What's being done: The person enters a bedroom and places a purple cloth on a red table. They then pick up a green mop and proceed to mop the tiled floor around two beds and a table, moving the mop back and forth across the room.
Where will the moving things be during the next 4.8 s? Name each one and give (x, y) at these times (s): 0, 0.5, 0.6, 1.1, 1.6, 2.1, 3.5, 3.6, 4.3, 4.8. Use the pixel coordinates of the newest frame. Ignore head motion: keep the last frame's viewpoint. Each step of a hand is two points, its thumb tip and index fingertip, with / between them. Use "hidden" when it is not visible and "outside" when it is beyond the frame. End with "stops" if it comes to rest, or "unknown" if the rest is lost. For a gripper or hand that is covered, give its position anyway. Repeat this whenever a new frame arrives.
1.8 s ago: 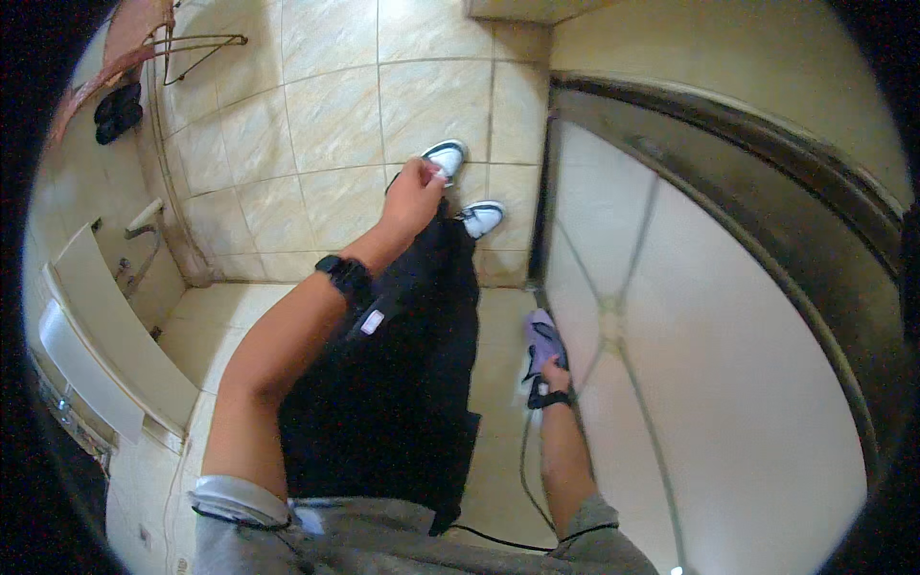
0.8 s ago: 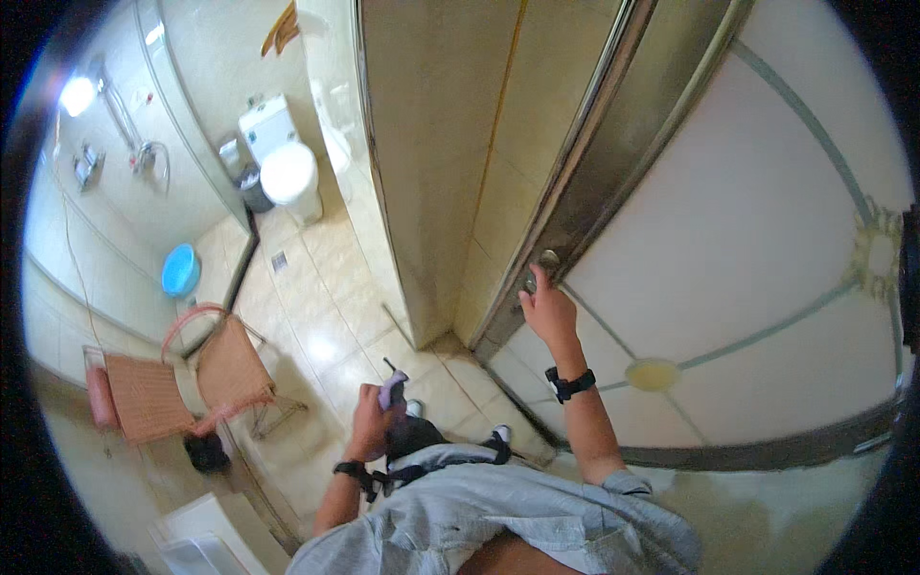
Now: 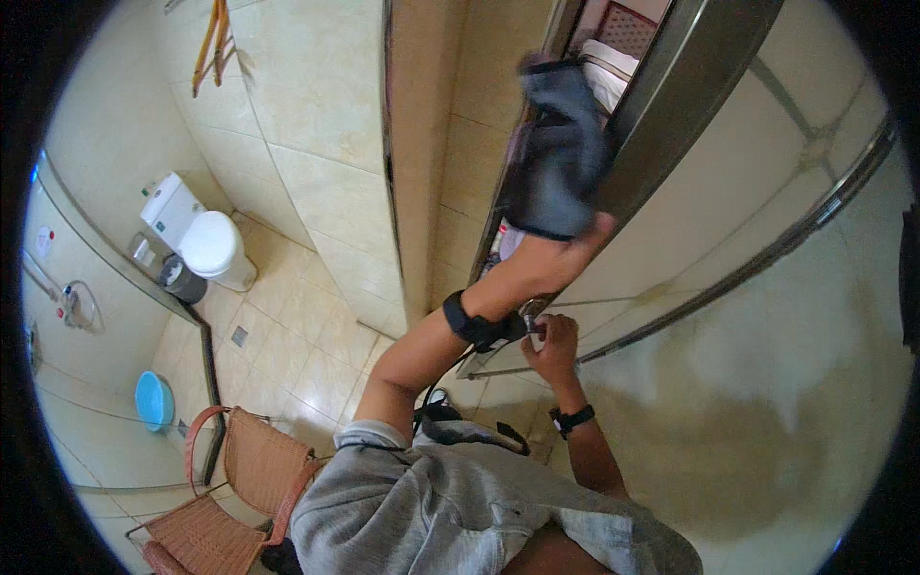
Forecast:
purple and grey cloth: (555, 151) (610, 339) (679, 270) (507, 346) (574, 417) (544, 378) hidden hidden (640, 180) (670, 142)
frosted glass door with dark frame: (690, 216) (740, 265) (753, 274) (626, 296) (600, 321) (601, 298) (686, 364) stops
left hand: (591, 232)/(578, 190) (615, 387)/(627, 339) (643, 367)/(668, 314) (503, 398)/(515, 378) (527, 342)/(546, 316) (533, 330)/(552, 321) (568, 242)/(573, 244) (563, 230)/(569, 230) (630, 196)/(635, 180) (646, 151)/(649, 143)
right hand: (525, 337)/(538, 323) (542, 411)/(564, 401) (530, 410)/(551, 398) (475, 394)/(518, 368) (560, 403)/(570, 391) (568, 384)/(573, 371) (510, 436)/(511, 440) (529, 410)/(529, 411) (638, 190)/(635, 175) (687, 142)/(684, 139)

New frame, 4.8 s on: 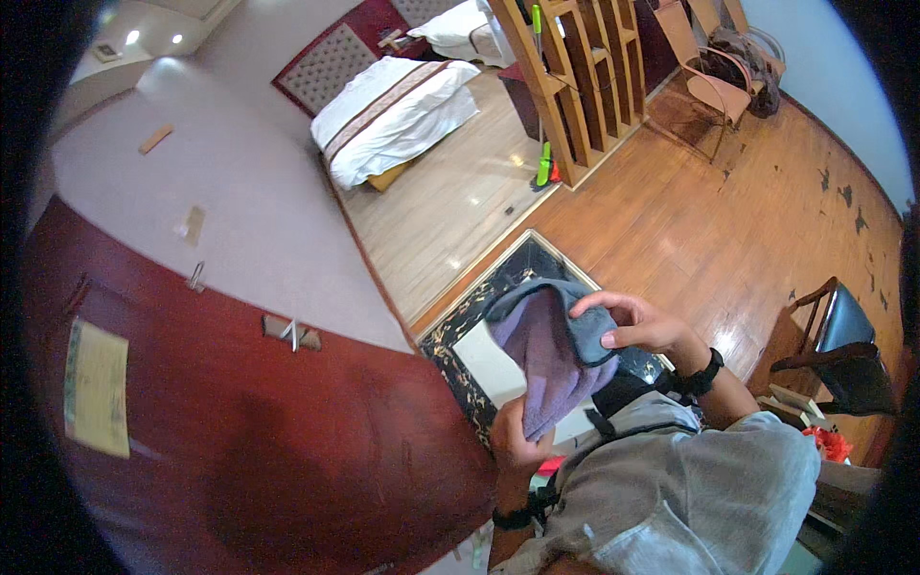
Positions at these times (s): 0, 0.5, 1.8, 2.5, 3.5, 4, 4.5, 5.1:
purple and grey cloth: (553, 345) (435, 252) (388, 115) (414, 56) (457, 21) (508, 7) outside outside
left hand: (547, 420)/(529, 398) (434, 268)/(426, 268) (380, 94)/(376, 89) (406, 44)/(402, 41) (456, 17)/(456, 19) outside outside outside
right hand: (604, 344)/(574, 316) (419, 245)/(393, 241) (391, 95)/(392, 93) (413, 46)/(414, 43) outside outside outside outside

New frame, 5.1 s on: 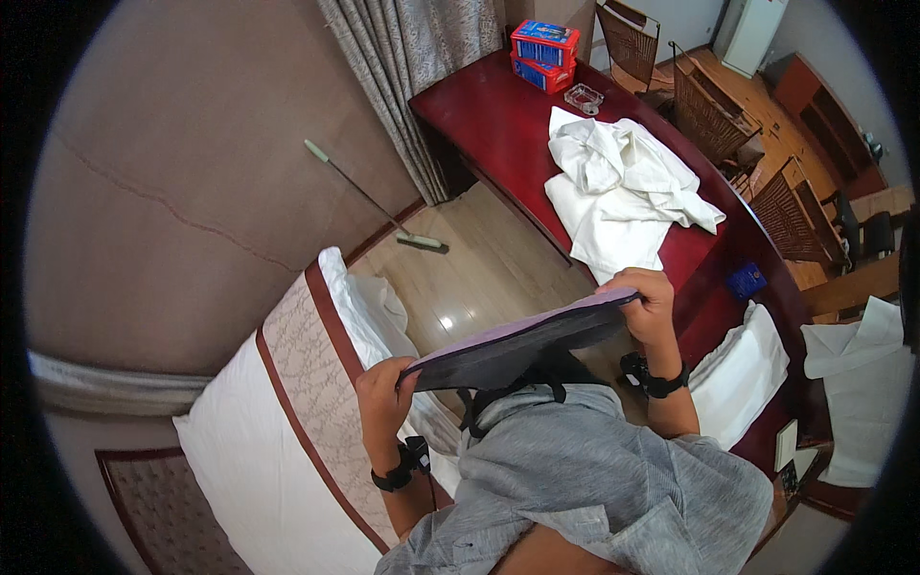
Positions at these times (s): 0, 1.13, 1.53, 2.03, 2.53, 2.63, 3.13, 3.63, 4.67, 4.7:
purple and grey cloth: (520, 345) (486, 87) (490, 89) (493, 114) (493, 129) stops
left hand: (421, 370)/(415, 363) (427, 108)/(430, 114) (464, 81)/(467, 85) (449, 126)/(456, 122) (455, 130)/(462, 122) (456, 138)/(462, 128) (506, 176)/(514, 175) (599, 348)/(611, 352) (679, 414)/(691, 407) (679, 412)/(694, 401)
right hand: (618, 296)/(606, 290) (529, 129)/(530, 140) (540, 112)/(541, 115) (524, 162)/(527, 155) (499, 227)/(501, 228) (508, 275)/(511, 278) (462, 409)/(460, 406) (447, 427)/(449, 423) (599, 553)/(600, 551) (599, 547)/(601, 544)

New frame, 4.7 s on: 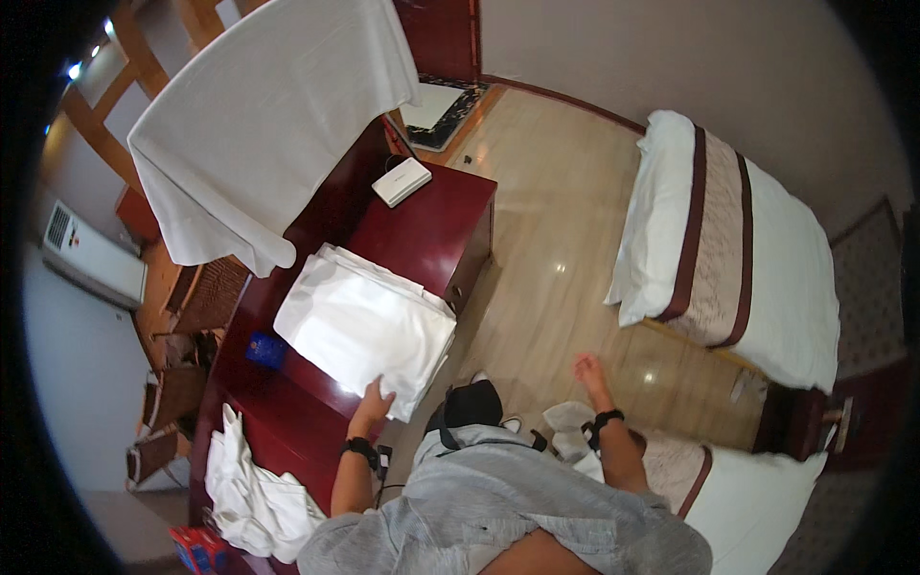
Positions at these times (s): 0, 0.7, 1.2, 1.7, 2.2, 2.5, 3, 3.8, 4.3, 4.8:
bright green broom: hidden (413, 167) (413, 167) (413, 167) (413, 167) (413, 167) (412, 157) (475, 83) (511, 78) (589, 96)
left hand: (391, 397)/(377, 379) (442, 323)/(427, 325) (500, 285)/(489, 287) (486, 198)/(476, 203) (488, 202)/(479, 212) (548, 171)/(546, 185) (569, 149)/(569, 162) (538, 159)/(532, 170) (598, 106)/(593, 115) (608, 56)/(604, 56)
right hand: (576, 361)/(572, 361) (622, 353)/(619, 350) (581, 170)/(578, 174) unknown

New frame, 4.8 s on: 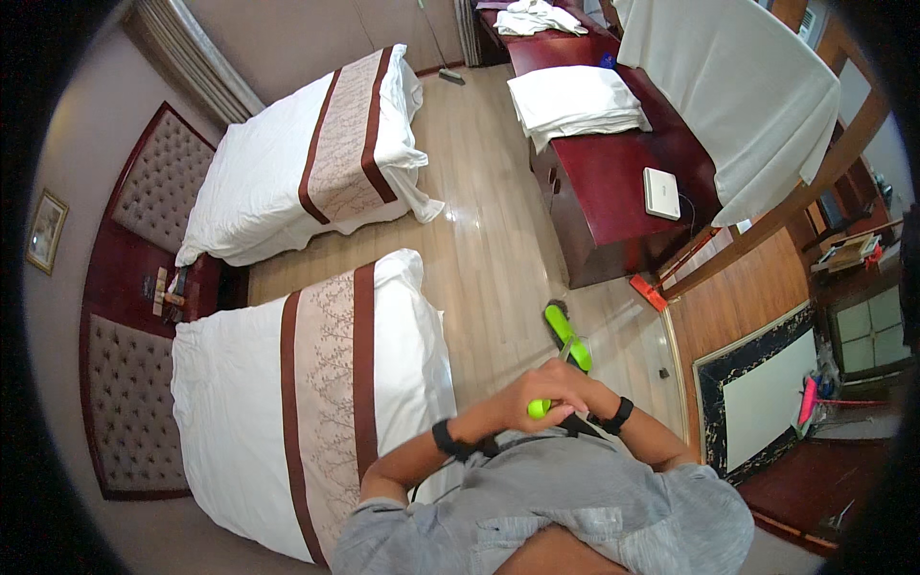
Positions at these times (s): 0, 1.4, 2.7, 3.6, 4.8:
bright green broom: (559, 367) (467, 230) (434, 72) (389, 46) (374, 31)
left hand: (564, 420)/(572, 412) (469, 283)/(467, 280) (428, 73)/(430, 73) (360, 23)/(364, 25) (361, 20)/(360, 24)
right hand: (530, 402)/(528, 390) (470, 293)/(458, 273) (472, 85)/(471, 91) (486, 35)/(488, 38) (424, 12)/(432, 11)

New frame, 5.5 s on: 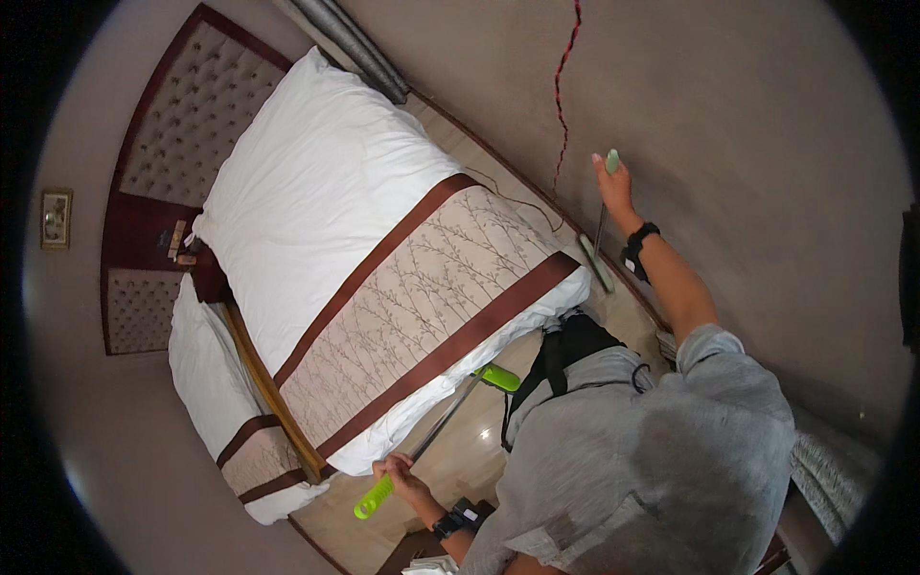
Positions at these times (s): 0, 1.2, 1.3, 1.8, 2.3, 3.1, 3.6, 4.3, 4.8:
pale green floor brush: (601, 223) (556, 179) (552, 183) (547, 182) (547, 177) (541, 164) (531, 161) (554, 180) (556, 181)
left hand: (388, 460)/(393, 470) (400, 494)/(410, 500) (403, 498)/(413, 503) (406, 505)/(417, 510) (398, 505)/(413, 510) (392, 495)/(403, 501) (393, 491)/(406, 499) (385, 473)/(396, 481) (384, 476)/(396, 484)
right hand: (596, 158)/(601, 172) (541, 125)/(553, 138) (541, 125)/(552, 139) (532, 132)/(544, 136) (535, 144)/(543, 146) (522, 132)/(533, 135) (507, 124)/(518, 131) (560, 151)/(558, 154) (576, 176)/(574, 167)

